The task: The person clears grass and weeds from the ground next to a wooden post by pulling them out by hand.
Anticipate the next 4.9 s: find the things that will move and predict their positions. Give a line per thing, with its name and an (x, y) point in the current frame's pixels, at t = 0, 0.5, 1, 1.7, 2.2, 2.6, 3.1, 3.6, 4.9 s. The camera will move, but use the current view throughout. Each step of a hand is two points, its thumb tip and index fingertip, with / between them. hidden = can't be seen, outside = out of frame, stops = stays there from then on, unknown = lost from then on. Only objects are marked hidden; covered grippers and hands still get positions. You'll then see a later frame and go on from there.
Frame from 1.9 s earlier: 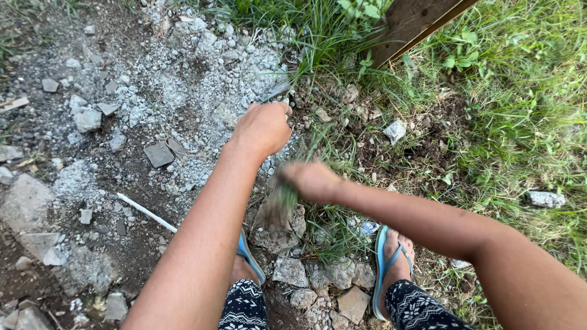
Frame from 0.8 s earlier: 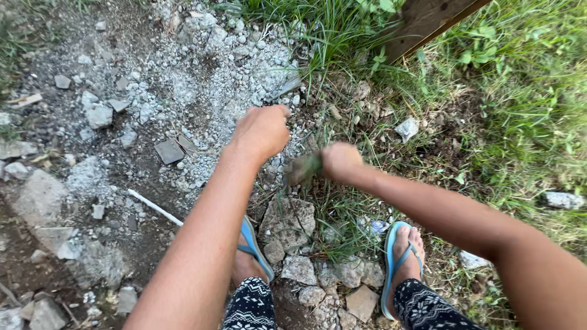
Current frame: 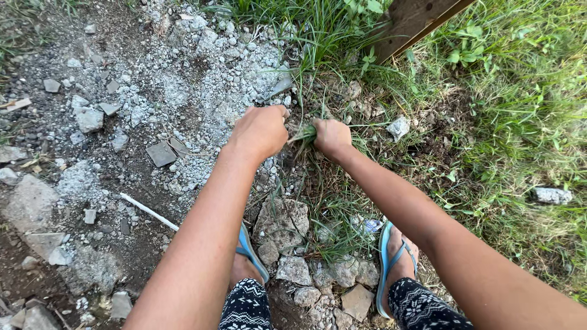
grass clump with soil-covered roots: (310, 135) (331, 143) (337, 151) (394, 118) (377, 145) (381, 102) (382, 156) (354, 120) (358, 146)
left hand: (275, 130)/(285, 118) (276, 131)/(289, 116) (279, 133)/(290, 117) (279, 135)/(291, 120) (280, 140)/(291, 122) (289, 140)/(294, 123) (284, 134)/(298, 121) (288, 134)/(298, 121) (288, 131)/(302, 117)
right hand: (320, 133)/(316, 127) (351, 142)/(351, 130) (353, 146)/(349, 147) (405, 110)/(405, 97) (394, 140)/(403, 142) (393, 111)/(392, 97) (399, 151)/(410, 150) (361, 111)/(358, 94) (376, 150)/(382, 143)

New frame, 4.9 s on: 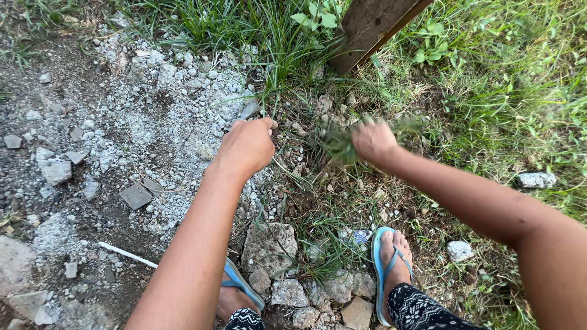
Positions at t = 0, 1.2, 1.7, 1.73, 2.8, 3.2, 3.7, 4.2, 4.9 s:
grass clump with soil-covered roots: (342, 145) (374, 128) (353, 90) (353, 82) (323, 198) (431, 176) (560, 182) outside hidden
left hand: (261, 141)/(274, 125) (255, 136)/(268, 127) (256, 132)/(267, 124) (255, 133)/(267, 123) (298, 145)/(311, 130) (372, 185)/(368, 161) outside unknown
right hand: (360, 147)/(364, 139) (392, 120)/(401, 127) (378, 81)/(373, 68) (376, 79)/(373, 65) (352, 201)/(337, 187) (460, 203)/(449, 162) (571, 221)/(577, 201) outside (314, 231)/(283, 132)

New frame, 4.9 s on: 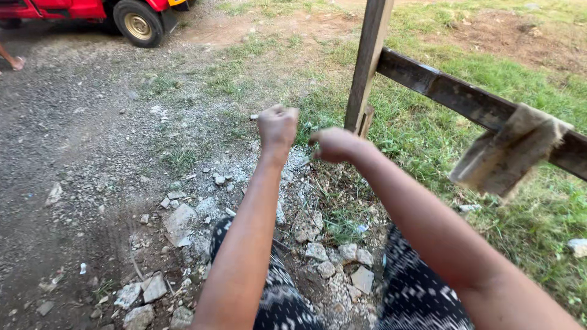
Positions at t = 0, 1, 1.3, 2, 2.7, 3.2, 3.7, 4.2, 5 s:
small wooden stool: hidden outside outside (332, 322) (288, 253) stops
left hand: (296, 110)/(291, 124) (283, 174)/(274, 161) (287, 161)/(286, 144) (280, 173)/(280, 152) (288, 169)/(287, 143) (285, 151)/(281, 133) (274, 162)/(270, 151) (268, 172)/(266, 166) (272, 178)/(271, 177)
right hand: (315, 154)/(309, 140) outside outside (338, 312)/(348, 315) (337, 217)/(338, 207) (322, 104)/(319, 99) (323, 159)/(322, 162) (322, 202)/(324, 199) (330, 206)/(327, 199)

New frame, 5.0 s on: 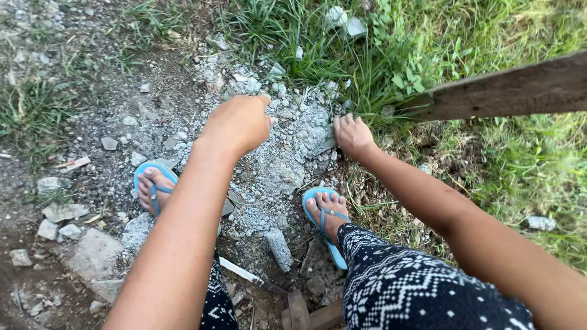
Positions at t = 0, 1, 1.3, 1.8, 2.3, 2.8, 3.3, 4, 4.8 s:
bunch of long grass and weeds: (365, 103) (365, 103) (365, 103) (365, 103) (362, 119) (373, 140) (359, 108) (374, 117) (381, 151)
left hand: (271, 120)/(265, 106) (261, 112)/(270, 105) (280, 113)/(275, 92) (280, 105)/(280, 68) (277, 106)/(274, 80) (276, 102)/(274, 84) (279, 103)/(277, 85) (273, 103)/(271, 93) (266, 102)/(271, 87)
right hand: (342, 134)/(340, 118) (352, 152)/(354, 155) (362, 146)/(361, 123) (340, 149)/(316, 129) (342, 143)/(349, 143) (382, 152)/(385, 157) (336, 136)/(336, 130) (349, 137)/(356, 138) (385, 164)/(395, 168)

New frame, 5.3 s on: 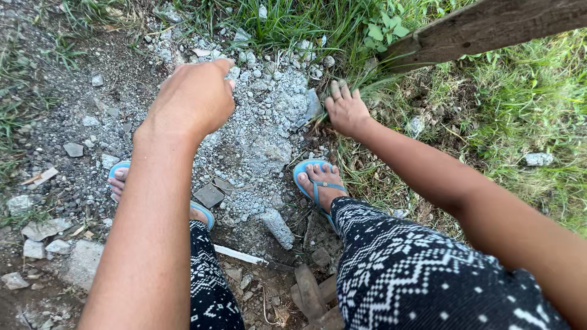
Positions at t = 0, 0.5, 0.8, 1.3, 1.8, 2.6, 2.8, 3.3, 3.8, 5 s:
bunch of long grass and weeds: (356, 94) (331, 119) (380, 132) (339, 104) (340, 110) (351, 91) (352, 98) (355, 116) (345, 86) (344, 81)
left hand: (227, 86)/(228, 65) (221, 87)/(228, 65) (215, 85)/(227, 63) (219, 83)/(225, 61) (219, 86)/(225, 65) (215, 91)/(227, 66) (218, 89)/(226, 68) (213, 86)/(223, 63) (214, 91)/(225, 68) (211, 92)/(221, 69)
right hand: (332, 113)/(334, 98) (336, 115)/(336, 113) (379, 132)/(391, 131) (338, 102)/(340, 96) (344, 110)/(337, 104) (354, 89)/(357, 94) (356, 96)/(359, 102) (357, 117)/(363, 118) (345, 85)/(349, 81) (347, 72)/(350, 64)

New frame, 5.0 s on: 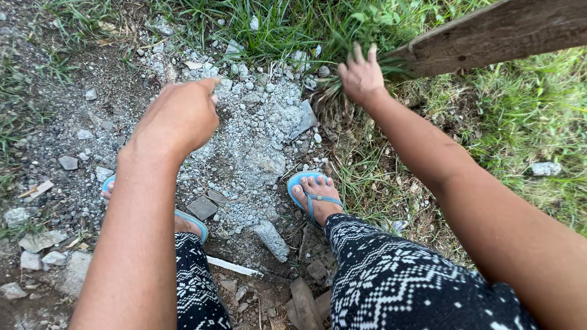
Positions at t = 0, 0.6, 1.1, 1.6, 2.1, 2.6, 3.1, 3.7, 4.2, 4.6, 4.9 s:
bunch of long grass and weeds: (344, 86) (354, 71) (354, 101) (347, 93) (352, 91) (357, 107) (393, 189) (453, 204) hidden hidden hidden
left hand: (206, 101)/(216, 78) (203, 103)/(216, 80) (204, 101)/(217, 76) (203, 98)/(214, 79) (199, 100)/(210, 79) (171, 39)/(207, 46) (278, 124)/(267, 100) (398, 294)/(385, 245) (279, 237)/(265, 189) (238, 133)/(233, 112) (231, 93)/(227, 73)
right hand: (347, 77)/(350, 69) (359, 70)/(365, 70) (355, 106)/(365, 111) (347, 94)/(347, 82) (357, 89)/(363, 83) (360, 106)/(364, 109) (407, 195)/(399, 187) (451, 195)/(453, 180) (342, 141)/(328, 137) (306, 103)/(295, 80) (302, 97)/(307, 94)

